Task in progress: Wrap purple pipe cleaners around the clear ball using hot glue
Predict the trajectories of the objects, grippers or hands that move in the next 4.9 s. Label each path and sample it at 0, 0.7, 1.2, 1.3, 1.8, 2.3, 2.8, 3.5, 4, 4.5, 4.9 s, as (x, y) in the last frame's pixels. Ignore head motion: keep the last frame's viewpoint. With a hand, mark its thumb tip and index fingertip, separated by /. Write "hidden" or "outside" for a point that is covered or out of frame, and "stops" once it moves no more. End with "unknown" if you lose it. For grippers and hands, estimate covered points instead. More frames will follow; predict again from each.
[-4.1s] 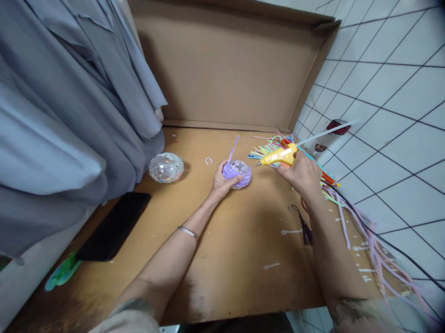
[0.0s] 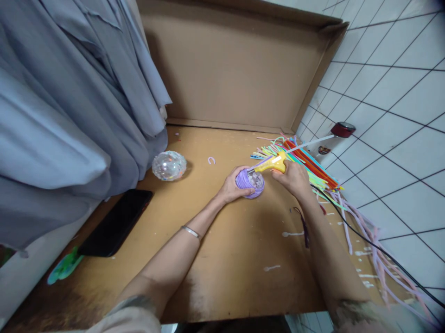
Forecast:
yellow hot glue gun: (273, 163) (271, 164) (279, 162) (277, 169) (284, 191) hidden hidden (289, 184) stops
left hand: (256, 192)/(250, 168) (255, 192)/(250, 169) (255, 191)/(248, 168) (255, 190)/(248, 168) (255, 191)/(249, 169) (255, 191)/(251, 170) (255, 191)/(251, 170) (255, 191)/(251, 170) (255, 190)/(250, 169) (255, 190)/(250, 169) (244, 175)/(249, 170)
right hand: (273, 171)/(280, 171) (272, 172)/(279, 172) (277, 169)/(287, 168) (277, 173)/(289, 170) (266, 175)/(272, 166) (256, 171)/(255, 169) (256, 172)/(256, 173) (252, 174)/(254, 176) (252, 176)/(252, 178) stops

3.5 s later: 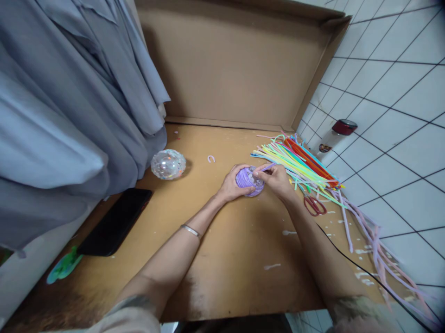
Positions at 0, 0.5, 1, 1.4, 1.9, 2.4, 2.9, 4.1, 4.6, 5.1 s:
left hand: (255, 189)/(251, 168) (255, 189)/(250, 168) (255, 189)/(250, 167) (244, 173)/(249, 168) (247, 172)/(248, 168) (247, 172)/(248, 168) (245, 172)/(246, 168) stops
right hand: (252, 173)/(254, 175) (252, 175)/(252, 176) (251, 175)/(251, 177) (249, 175)/(250, 178) (248, 175)/(250, 178) (247, 177)/(248, 179) (256, 174)/(252, 171) (252, 169)/(244, 171) (249, 180)/(248, 174) (248, 177)/(247, 177)

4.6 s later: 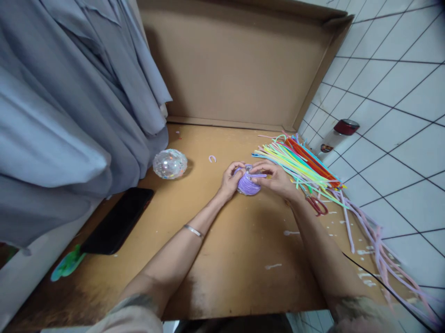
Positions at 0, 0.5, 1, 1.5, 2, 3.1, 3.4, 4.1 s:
left hand: (244, 170)/(244, 169) (244, 170)/(244, 169) (243, 166)/(245, 169) (244, 168)/(244, 168) (243, 167)/(244, 169) (245, 169)/(244, 169) (244, 168)/(248, 169) (260, 189)/(250, 168)

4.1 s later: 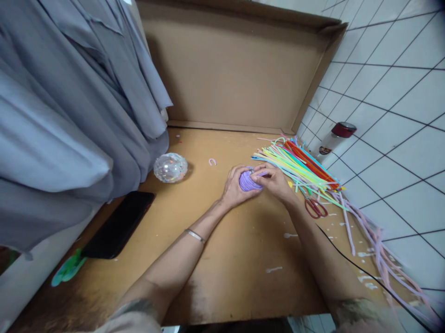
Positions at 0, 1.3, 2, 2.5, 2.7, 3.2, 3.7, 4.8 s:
ball wrapped in purple pipe cleaners: (250, 180) (245, 175) (240, 173) (251, 180) (251, 181) stops
yellow hot glue gun: (290, 184) (290, 184) (276, 182) (278, 161) (276, 162) stops
left hand: (259, 192)/(250, 171) (253, 183)/(240, 166) (248, 178)/(234, 164) (258, 190)/(247, 170) (257, 190)/(247, 169) (258, 192)/(250, 170) stops
right hand: (251, 178)/(251, 179) (268, 167)/(267, 164) (279, 186)/(287, 179) (279, 169)/(288, 166) (278, 169)/(285, 166) (275, 171)/(283, 168) stops

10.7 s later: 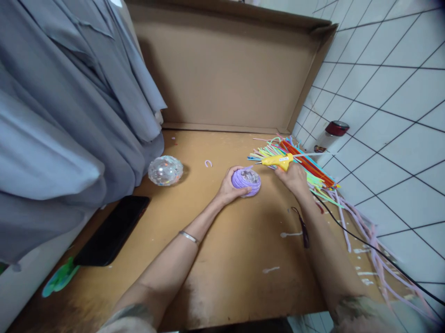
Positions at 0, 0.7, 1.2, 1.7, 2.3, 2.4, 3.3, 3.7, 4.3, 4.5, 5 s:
yellow hot glue gun: (279, 161) (274, 180) hidden hidden hidden hidden (288, 182) (288, 182) hidden hidden hidden
left hand: (251, 190)/(243, 169) (251, 191)/(244, 169) (252, 192)/(246, 171) (252, 193)/(247, 171) (253, 193)/(247, 171) (253, 193)/(247, 171) (248, 183)/(247, 171) (241, 172)/(247, 171) (242, 173)/(247, 172) (241, 171)/(248, 173) (243, 174)/(248, 173)
right hand: (277, 169)/(285, 169) (275, 180)/(283, 179) (255, 173)/(251, 175) (256, 178)/(249, 178) (256, 180)/(248, 182) (256, 180)/(248, 182) (253, 181)/(248, 185) stops

